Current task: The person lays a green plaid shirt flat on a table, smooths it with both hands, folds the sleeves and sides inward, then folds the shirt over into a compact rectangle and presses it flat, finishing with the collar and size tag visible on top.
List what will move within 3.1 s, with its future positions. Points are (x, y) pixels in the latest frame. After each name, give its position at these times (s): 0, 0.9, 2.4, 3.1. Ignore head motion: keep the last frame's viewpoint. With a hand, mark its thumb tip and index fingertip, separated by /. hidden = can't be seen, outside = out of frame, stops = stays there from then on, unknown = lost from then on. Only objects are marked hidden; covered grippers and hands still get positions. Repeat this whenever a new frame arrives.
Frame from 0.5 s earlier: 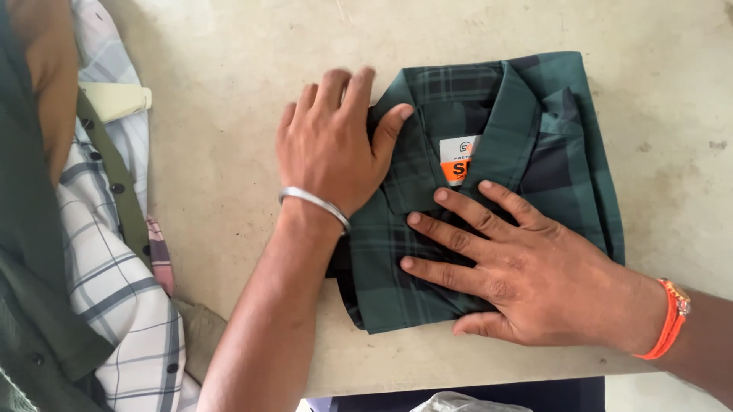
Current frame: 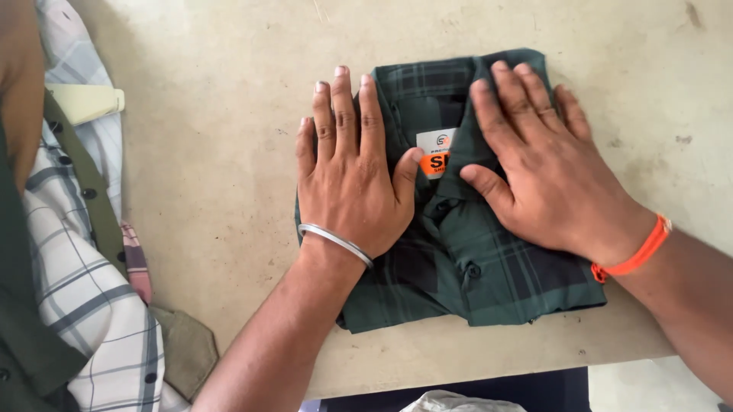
left hand: (414, 146)/(360, 78) (420, 148)/(368, 78) (315, 382)/(279, 360) (282, 305)/(275, 302)
right hand: (472, 169)/(476, 86) (435, 308)/(396, 242) (501, 132)/(515, 51) (544, 130)/(562, 43)

